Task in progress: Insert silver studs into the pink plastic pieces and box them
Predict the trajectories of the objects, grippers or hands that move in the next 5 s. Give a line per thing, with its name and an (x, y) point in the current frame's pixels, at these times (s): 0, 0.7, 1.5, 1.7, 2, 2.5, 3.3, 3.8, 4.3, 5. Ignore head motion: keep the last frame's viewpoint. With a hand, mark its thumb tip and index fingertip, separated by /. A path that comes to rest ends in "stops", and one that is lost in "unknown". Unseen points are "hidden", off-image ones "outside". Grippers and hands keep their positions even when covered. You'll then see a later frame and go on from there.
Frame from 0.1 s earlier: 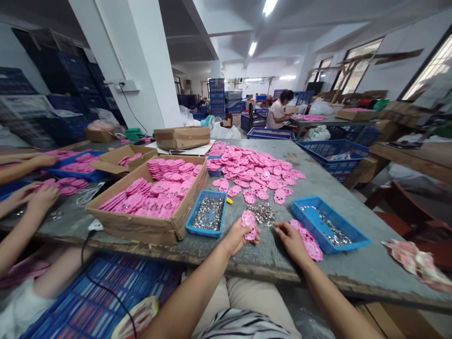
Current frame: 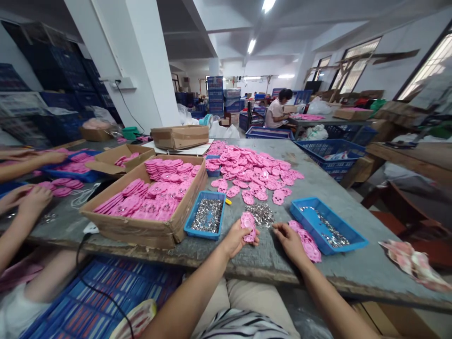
pink plastic piece: (248, 226) (247, 228) (250, 227) (250, 227) (249, 227) (250, 227) (232, 225) (234, 226) (234, 221) (232, 227)
left hand: (255, 228)/(250, 223) (252, 227)/(252, 225) (256, 227)/(255, 223) (256, 228)/(255, 223) (256, 229)/(254, 224) (257, 227)/(254, 223) (244, 230)/(234, 222) (245, 226)/(238, 223) (238, 223)/(234, 211) (239, 234)/(230, 216)
right hand: (272, 230)/(271, 229) (270, 226)/(273, 226) (267, 225)/(272, 225) (266, 225)/(272, 225) (268, 227)/(272, 226) (272, 227)/(275, 227) (240, 229)/(242, 222) (245, 226)/(250, 232) (241, 226)/(244, 233) (239, 227)/(243, 235)

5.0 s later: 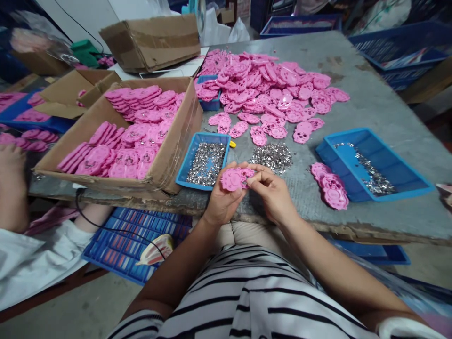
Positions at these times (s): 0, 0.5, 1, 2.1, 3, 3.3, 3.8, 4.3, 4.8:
pink plastic piece: (236, 179) (236, 177) (240, 175) (250, 180) (250, 194) (247, 187) (247, 180) (244, 179) (248, 182)
left hand: (245, 190)/(234, 164) (245, 189)/(236, 163) (246, 182)/(242, 159) (255, 184)/(253, 172) (258, 179)/(256, 175) (252, 177)/(251, 172) (253, 175)/(251, 166) (261, 179)/(250, 174) (270, 192)/(255, 177)
right hand: (245, 179)/(250, 186) (245, 177)/(251, 186) (252, 176)/(256, 178) (298, 149)/(293, 148) (212, 167)/(211, 169) (209, 162)/(206, 161) (230, 155)/(230, 159) (262, 180)/(260, 185) (266, 190)/(265, 191)

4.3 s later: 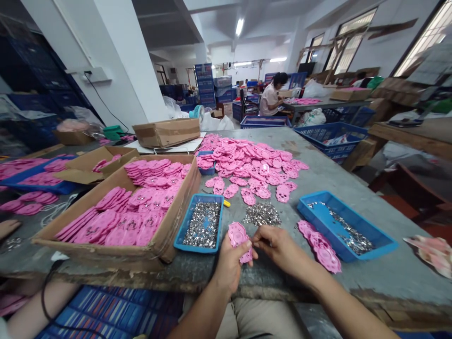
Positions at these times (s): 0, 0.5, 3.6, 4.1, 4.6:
left hand: (254, 240)/(244, 234) (264, 254)/(249, 238) (253, 249)/(242, 238) stops
right hand: (255, 241)/(254, 246) (261, 253)/(260, 254) unknown

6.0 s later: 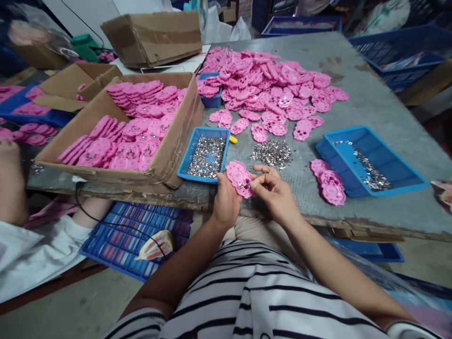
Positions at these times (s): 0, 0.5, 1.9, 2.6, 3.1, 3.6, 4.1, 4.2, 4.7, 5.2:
pink plastic piece: (239, 178) (242, 181) (252, 179) (252, 182) (253, 186) (250, 190) (251, 188) (251, 188) (246, 179) (243, 179)
left hand: (215, 166)/(245, 161) (218, 164)/(245, 163) (259, 190)/(254, 171) (258, 188)/(254, 170) (259, 188)/(255, 169) (259, 188)/(253, 171) (261, 189)/(255, 171) (260, 189)/(255, 171) (257, 184)/(250, 171) (260, 183)/(245, 172)
right hand: (246, 182)/(253, 189) (250, 184)/(252, 190) (285, 139)/(290, 142) (213, 161)/(212, 160) (210, 166)/(209, 162) (209, 158)/(203, 157) (203, 161)/(203, 161) (205, 159)/(202, 160) (248, 152)/(242, 152) (261, 188)/(255, 181)

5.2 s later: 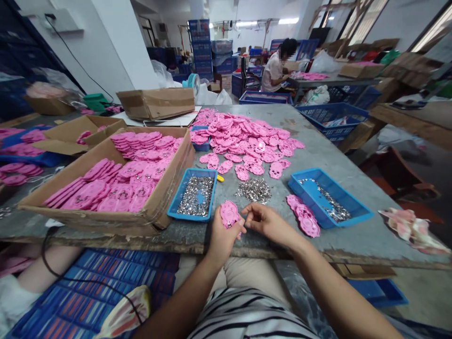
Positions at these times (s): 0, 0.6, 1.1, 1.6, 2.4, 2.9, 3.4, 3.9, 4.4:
left hand: (244, 218)/(230, 208) (241, 216)/(226, 207) (208, 208)/(224, 192) (206, 208)/(222, 191) (238, 221)/(232, 203) (239, 222)/(233, 203) (239, 223)/(233, 204) (232, 218)/(226, 204) (238, 221)/(233, 208)
right hand: (246, 224)/(240, 217) (237, 218)/(242, 222) (233, 215)/(236, 220) (234, 213)/(237, 219) (242, 194)/(242, 193) unknown

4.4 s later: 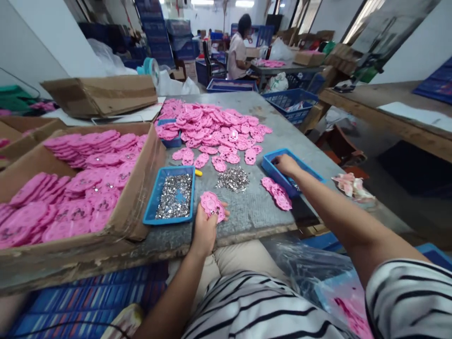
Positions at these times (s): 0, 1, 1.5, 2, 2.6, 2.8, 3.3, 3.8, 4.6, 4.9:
pink plastic piece: (213, 206) (214, 208) (212, 206) (207, 209) (205, 210) (204, 209) (207, 210) (215, 216) (220, 218) (221, 218)
larger blue tray with a few silver studs: (292, 172) (279, 171) (275, 169) stops
left hand: (220, 214)/(214, 202) (221, 214)/(215, 202) (221, 210)/(214, 200) (224, 209)/(210, 206) (220, 211)/(206, 206) (218, 212)/(207, 207) (221, 214)/(209, 208) (212, 209)/(216, 199) (219, 210)/(223, 198) (219, 211)/(223, 199)
right hand: (271, 168)/(269, 166) (262, 162)/(257, 163) (242, 175)/(247, 174) (221, 208)/(219, 209) (219, 209)/(217, 216) (220, 211)/(217, 214) (220, 212)/(224, 218) (221, 213)/(225, 217) (224, 216)/(231, 222) (224, 217)/(230, 221)

